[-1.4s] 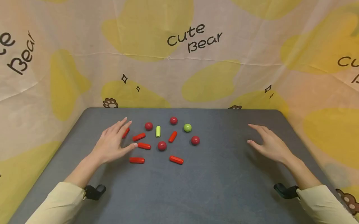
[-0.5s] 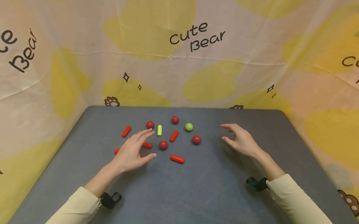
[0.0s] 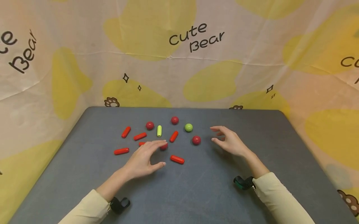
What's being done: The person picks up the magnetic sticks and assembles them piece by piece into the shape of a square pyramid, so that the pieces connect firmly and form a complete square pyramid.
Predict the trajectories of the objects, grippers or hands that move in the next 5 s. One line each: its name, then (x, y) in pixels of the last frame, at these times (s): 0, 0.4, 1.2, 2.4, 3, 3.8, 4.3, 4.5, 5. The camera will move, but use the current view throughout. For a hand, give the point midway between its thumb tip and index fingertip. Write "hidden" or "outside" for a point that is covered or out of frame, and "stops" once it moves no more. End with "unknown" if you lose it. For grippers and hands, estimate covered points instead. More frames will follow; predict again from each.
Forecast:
red magnetic stick: (177, 160) (177, 160) (177, 160) (180, 157) (183, 151) (187, 150) (189, 150) stops
red magnetic ball: (196, 141) (196, 141) (196, 140) (196, 140) (200, 144) (202, 149) stops
left hand: (164, 154) (171, 159) (178, 160) (180, 157) (183, 152) (187, 150) (189, 150) (189, 150) (188, 142)
right hand: (209, 135) (201, 137) (193, 139) (191, 140) (196, 144) (198, 149) stops

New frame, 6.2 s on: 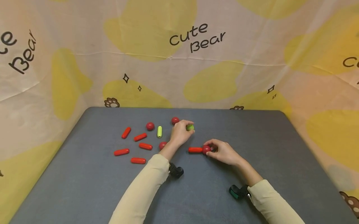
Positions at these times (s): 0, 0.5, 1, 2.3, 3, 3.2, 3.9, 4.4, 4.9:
red magnetic ball: (206, 150) (207, 150) (207, 150) (204, 149) (202, 154) (204, 155) (204, 158) stops
green magnetic ball: (190, 128) (191, 132) (193, 134) (182, 149) (183, 146) (185, 146) (190, 142) (191, 141) (196, 140)
left hand: (192, 127) (191, 131) (193, 133) (182, 149) (181, 145) (183, 144) (188, 141) (184, 139) (171, 136)
right hand: (203, 150) (203, 150) (203, 150) (201, 149) (199, 150) (197, 149) (192, 150) (193, 149) (197, 148)

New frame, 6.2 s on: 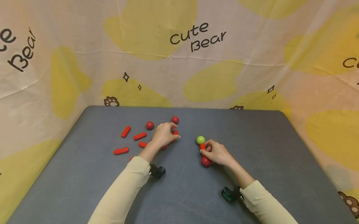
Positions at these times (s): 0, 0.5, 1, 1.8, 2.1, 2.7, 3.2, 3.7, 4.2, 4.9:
red magnetic stick: (175, 135) (175, 135) (176, 135) (183, 139) (186, 141) (190, 142) stops
left hand: (176, 132) (175, 135) (175, 133) (183, 139) (187, 140) (189, 142) (190, 142) (189, 142) (184, 140) (165, 139)
right hand: (201, 150) (201, 150) (201, 150) (200, 150) (199, 150) (198, 151) (201, 142) (197, 141) stops

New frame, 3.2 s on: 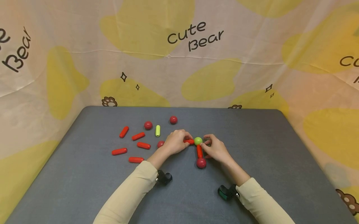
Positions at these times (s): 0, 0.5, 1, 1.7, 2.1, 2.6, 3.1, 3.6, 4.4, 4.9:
red magnetic ball: (201, 163) (201, 163) (201, 163) (201, 163) (201, 163) (201, 163) (201, 163) (200, 163) (197, 165) (194, 165)
red magnetic ball: (161, 145) (161, 145) (161, 145) (161, 145) (161, 145) (163, 144) (172, 141) (177, 142) (179, 139) (179, 139)
left hand: (188, 142) (188, 142) (182, 140) (164, 139) (163, 143) (165, 144) (173, 141) (177, 141) (180, 149) (193, 162)

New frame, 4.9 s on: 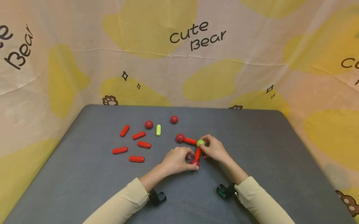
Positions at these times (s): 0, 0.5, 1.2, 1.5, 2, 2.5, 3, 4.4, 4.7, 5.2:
red magnetic stick: (198, 154) (196, 154) (189, 155) (189, 156) (189, 156) stops
red magnetic ball: (195, 165) (189, 163) (178, 157) (177, 156) (177, 156) (177, 157) stops
green magnetic ball: (201, 144) (202, 146) (200, 153) (200, 156) (200, 156) stops
red magnetic stick: (191, 141) (193, 140) (197, 142) (199, 145) stops
red magnetic ball: (180, 138) (184, 135) (193, 134) (198, 136) stops
red magnetic stick: (137, 159) (137, 159) (137, 159) (137, 159) (137, 159) (137, 159) (137, 159) (137, 158) (143, 157) (162, 148)
left hand: (194, 162) (188, 161) (178, 156) (177, 155) (177, 155) (178, 157) (170, 155) (137, 159) (144, 157) (163, 149)
right hand: (198, 144) (199, 145) (199, 152) (199, 155) (198, 146) (198, 148) stops

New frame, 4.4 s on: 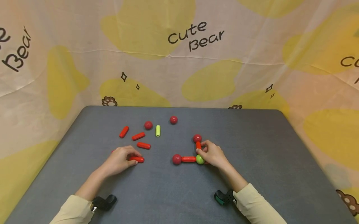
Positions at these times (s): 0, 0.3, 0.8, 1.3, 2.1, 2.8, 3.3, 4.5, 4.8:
red magnetic stick: (136, 159) (143, 158) (162, 148) (176, 141) (182, 139) (187, 138) stops
left hand: (137, 160) (143, 158) (162, 150) (176, 142) (182, 139) (187, 138) (187, 138) (187, 136) (181, 126)
right hand: (197, 149) (197, 149) (197, 149) (197, 149) (197, 149) (197, 149) (197, 149) (195, 138) (195, 139)

